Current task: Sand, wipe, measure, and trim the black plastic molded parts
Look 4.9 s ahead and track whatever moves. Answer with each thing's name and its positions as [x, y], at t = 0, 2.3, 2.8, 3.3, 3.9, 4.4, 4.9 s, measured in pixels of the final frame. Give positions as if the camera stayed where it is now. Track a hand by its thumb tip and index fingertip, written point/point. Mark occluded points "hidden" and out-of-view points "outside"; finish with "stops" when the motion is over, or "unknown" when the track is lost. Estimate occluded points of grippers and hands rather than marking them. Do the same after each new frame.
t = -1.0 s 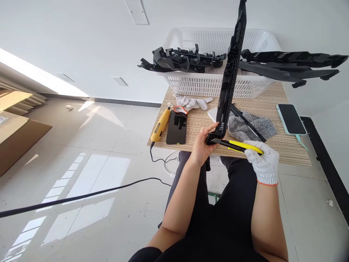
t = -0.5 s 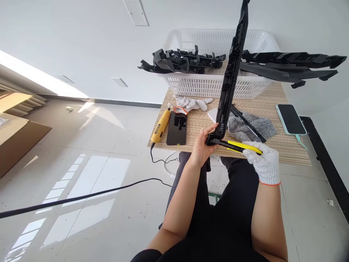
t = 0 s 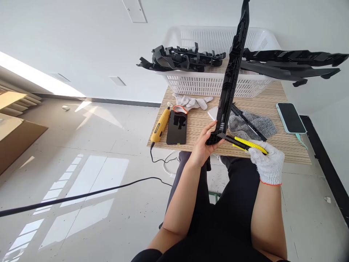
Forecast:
long black plastic molded part: [231, 74] [235, 75] [237, 75] [236, 74] [226, 75] [227, 77] [225, 78]
yellow utility knife: [244, 144] hidden hidden hidden [231, 149] [229, 148] [228, 147]
left hand: [211, 130]/[216, 122] [211, 130]/[213, 133] [211, 130]/[212, 134] [209, 129]/[211, 133] [207, 129]/[208, 130] stops

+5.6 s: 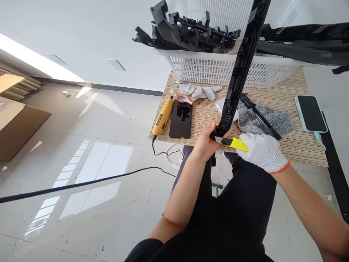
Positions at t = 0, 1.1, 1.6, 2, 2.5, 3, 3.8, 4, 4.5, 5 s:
long black plastic molded part: [243, 60] [247, 59] [249, 58] [250, 59] [250, 60] [251, 61] [250, 62] [249, 61] stops
yellow utility knife: [237, 144] [236, 143] [236, 143] [237, 144] [237, 144] [237, 144] [238, 144] [240, 144] [250, 133] [259, 126]
left hand: [216, 124]/[215, 127] [216, 122]/[218, 125] [215, 123]/[218, 126] [215, 123]/[219, 126] [215, 124]/[219, 126] [214, 123]/[217, 126] [211, 118]/[215, 126] [213, 119]/[215, 126] [210, 119]/[215, 127] [219, 130]/[215, 128]
right hand: [237, 146]/[242, 140] [238, 144]/[246, 145] [238, 144]/[247, 145] [237, 145]/[247, 145] [238, 144]/[247, 146] [238, 144]/[247, 146] [237, 145]/[246, 145] [238, 145]/[245, 143] [242, 139]/[246, 141] [249, 131]/[253, 122]

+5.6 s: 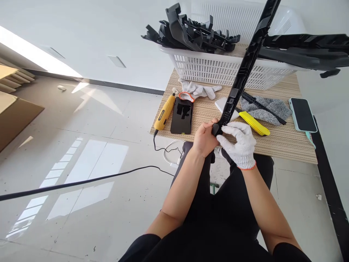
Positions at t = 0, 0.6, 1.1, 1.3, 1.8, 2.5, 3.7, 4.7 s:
long black plastic molded part: [249, 60] [252, 61] [242, 64] [243, 63] [241, 67] [250, 66] [231, 67] [233, 68]
left hand: [213, 123]/[215, 123] [219, 128]/[216, 125] [218, 127]/[216, 125] [219, 134]/[218, 126] [229, 143]/[237, 127] [231, 137]/[230, 137] [223, 127]/[218, 130] [207, 152]/[217, 143]
right hand: [222, 135]/[225, 127] [222, 132]/[221, 130] [233, 126]/[230, 127] [235, 123]/[234, 116] [236, 124]/[229, 123] [235, 122]/[232, 126] [236, 123]/[228, 123] [238, 122]/[229, 120]

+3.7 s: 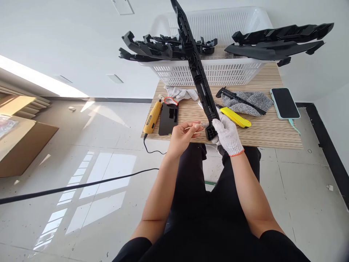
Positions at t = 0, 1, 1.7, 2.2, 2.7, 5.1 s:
long black plastic molded part: [197, 69] [198, 70] [197, 69] [196, 69] [235, 44] [204, 83]
yellow utility knife: [234, 117] [234, 117] [234, 117] [234, 117] [234, 117] [236, 128]
left hand: [199, 123]/[199, 127] [194, 149]/[203, 140] [199, 147]/[199, 145] [213, 166]/[218, 168] [215, 120]/[214, 111] [202, 117]/[210, 120]
right hand: [212, 119]/[208, 119] [212, 117]/[208, 116] [212, 118]/[209, 115] [213, 119]/[209, 118] [213, 126]/[216, 117] [238, 129]/[239, 127]

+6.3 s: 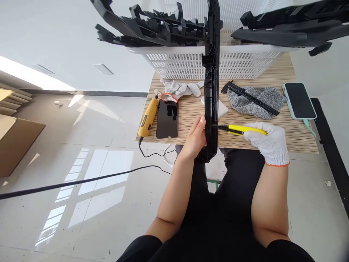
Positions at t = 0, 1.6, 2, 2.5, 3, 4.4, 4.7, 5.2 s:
long black plastic molded part: [212, 76] [211, 80] [210, 87] [208, 85] [206, 90] [208, 90] [213, 84] [215, 81]
left hand: [205, 116]/[213, 116] [206, 116]/[209, 116] [215, 122]/[210, 124] [208, 117]/[207, 124] [208, 117]/[215, 117] [219, 143]/[216, 115] [216, 136]/[214, 115] [216, 134]/[210, 110]
right hand: [241, 135]/[242, 129] [246, 130]/[246, 128] [252, 129]/[252, 129] [252, 131]/[252, 129] [246, 131]/[248, 129] [244, 130]/[246, 129] [248, 129]/[249, 130] [255, 130]/[258, 133]

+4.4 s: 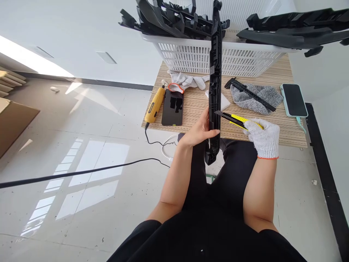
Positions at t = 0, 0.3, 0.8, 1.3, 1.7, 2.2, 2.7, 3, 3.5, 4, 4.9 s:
long black plastic molded part: [215, 80] [220, 75] [222, 72] [219, 71] [220, 71] [220, 73] [221, 73] [220, 73] [211, 77] [205, 79] [217, 79]
yellow utility knife: [238, 121] [242, 120] [246, 119] [238, 130] [237, 131] [240, 123] [242, 121] [240, 126] [246, 119] [246, 125] [239, 129]
left hand: [221, 129]/[220, 105] [218, 124]/[218, 105] [220, 122]/[214, 100] [212, 112]/[211, 98] [212, 114]/[210, 97] [213, 114]/[212, 98] [213, 115]/[212, 98] [213, 115]/[211, 98] [211, 109]/[211, 114] [210, 114]/[207, 105] [211, 110]/[215, 104]
right hand: [243, 122]/[245, 122] [248, 121]/[248, 122] [254, 122]/[256, 124] [245, 129]/[244, 127] [242, 129]/[242, 127] [244, 127]/[244, 126] [246, 125]/[246, 124] [245, 126]/[246, 124] [253, 122]/[254, 122] [252, 128]/[251, 125] [241, 130]/[241, 126]

